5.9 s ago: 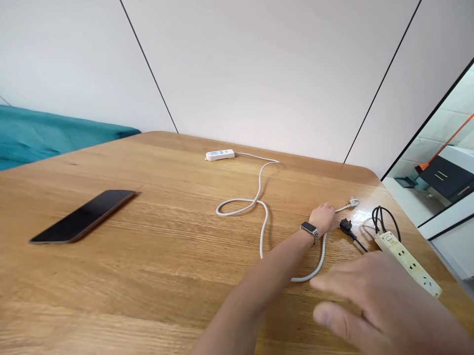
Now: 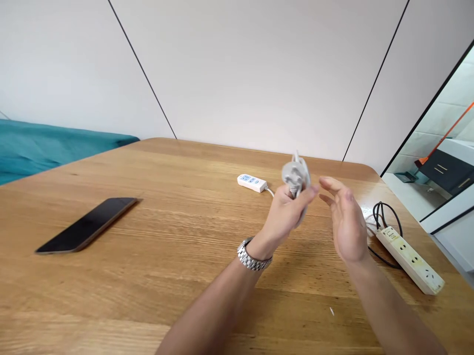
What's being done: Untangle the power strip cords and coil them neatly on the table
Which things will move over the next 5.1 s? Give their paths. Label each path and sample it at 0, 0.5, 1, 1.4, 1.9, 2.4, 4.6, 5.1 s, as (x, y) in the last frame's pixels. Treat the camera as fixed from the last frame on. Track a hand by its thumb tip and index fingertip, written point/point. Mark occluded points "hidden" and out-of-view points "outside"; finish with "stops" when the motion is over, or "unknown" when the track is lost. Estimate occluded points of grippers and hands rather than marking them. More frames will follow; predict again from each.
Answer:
white power strip with white cord: (252, 182) (260, 206) (294, 217) (296, 236) (307, 240) (306, 249) (357, 210) (349, 203)
left hand: (321, 185)/(302, 202) (161, 154)/(181, 218) (238, 195)/(214, 227) (326, 208)/(312, 208) (317, 198)/(305, 211) (291, 175)/(278, 203) (307, 207)/(305, 209) (281, 212)/(278, 217)
right hand: (344, 192)/(319, 184) (275, 234)/(271, 235) (334, 182)/(321, 208) (349, 181)/(312, 186) (339, 188)/(320, 174) (315, 187)/(299, 198) (353, 198)/(364, 194) (344, 205)/(345, 193)

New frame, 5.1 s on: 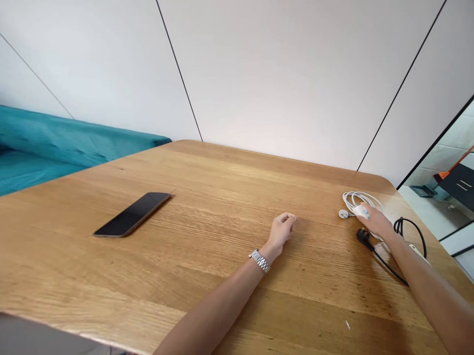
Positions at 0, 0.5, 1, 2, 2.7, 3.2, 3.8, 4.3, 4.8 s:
white power strip with white cord: (363, 213) (365, 215) (372, 221) stops
left hand: (297, 217)/(294, 222) (301, 230)/(297, 236) (303, 240)/(296, 246) (307, 247)/(296, 253) (301, 240)/(291, 243) (303, 242)/(293, 249) stops
right hand: (358, 215)/(359, 203) (362, 206)/(364, 203) (315, 238)/(332, 255) (325, 235)/(339, 248) (324, 235)/(337, 249) (323, 236)/(338, 248) (332, 230)/(341, 246) (333, 237)/(341, 254) (331, 236)/(341, 252)

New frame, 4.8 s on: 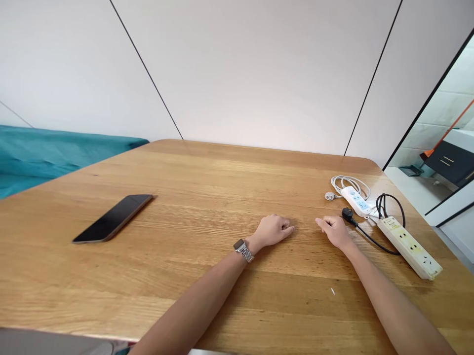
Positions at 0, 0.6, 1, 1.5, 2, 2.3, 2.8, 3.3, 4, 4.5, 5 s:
cream power strip with black cord: (410, 247) (410, 247) (410, 247) (410, 247) (410, 247) (410, 247) (410, 247) (402, 244) (389, 225) (400, 242) (419, 261)
white power strip with white cord: (356, 201) (356, 201) (356, 201) (356, 201) (356, 201) (356, 201) (356, 201) (356, 201) (361, 194) (366, 197) (359, 218)
left hand: (293, 227)/(280, 234) (292, 227)/(280, 235) (292, 227)/(281, 235) (293, 226)/(281, 235) (293, 227)/(282, 236) (292, 227)/(280, 235) (292, 222)/(279, 231) (298, 229)/(295, 230) (295, 230)/(294, 232) (318, 203)/(317, 197) (352, 79)/(339, 113)
right hand: (317, 218)/(327, 232) (317, 218)/(327, 232) (317, 217)/(327, 232) (316, 217)/(327, 233) (317, 217)/(327, 232) (316, 216)/(328, 232) (343, 226)/(350, 234) (348, 220)/(341, 218) (340, 206)/(340, 201) (358, 166)/(359, 170) (383, 102)/(361, 117)

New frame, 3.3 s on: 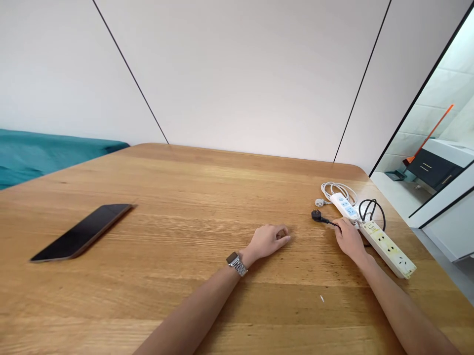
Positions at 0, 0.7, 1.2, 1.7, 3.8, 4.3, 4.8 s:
cream power strip with black cord: (387, 248) (376, 230) (384, 247) (395, 267) (370, 271) (397, 238) (380, 239)
white power strip with white cord: (345, 207) (349, 200) (354, 204) (346, 226) (343, 213) (366, 207) (347, 214)
left hand: (289, 237)/(286, 238) (287, 238)/(285, 240) (308, 211)/(308, 205) (337, 99)/(326, 129) outside (224, 169)/(207, 180) (299, 219)/(294, 184)
right hand: (338, 226)/(331, 224) (330, 212)/(330, 208) (345, 175)/(347, 178) (365, 120)/(347, 132) (334, 191)/(336, 196) (360, 186)/(367, 191) (340, 197)/(347, 202)

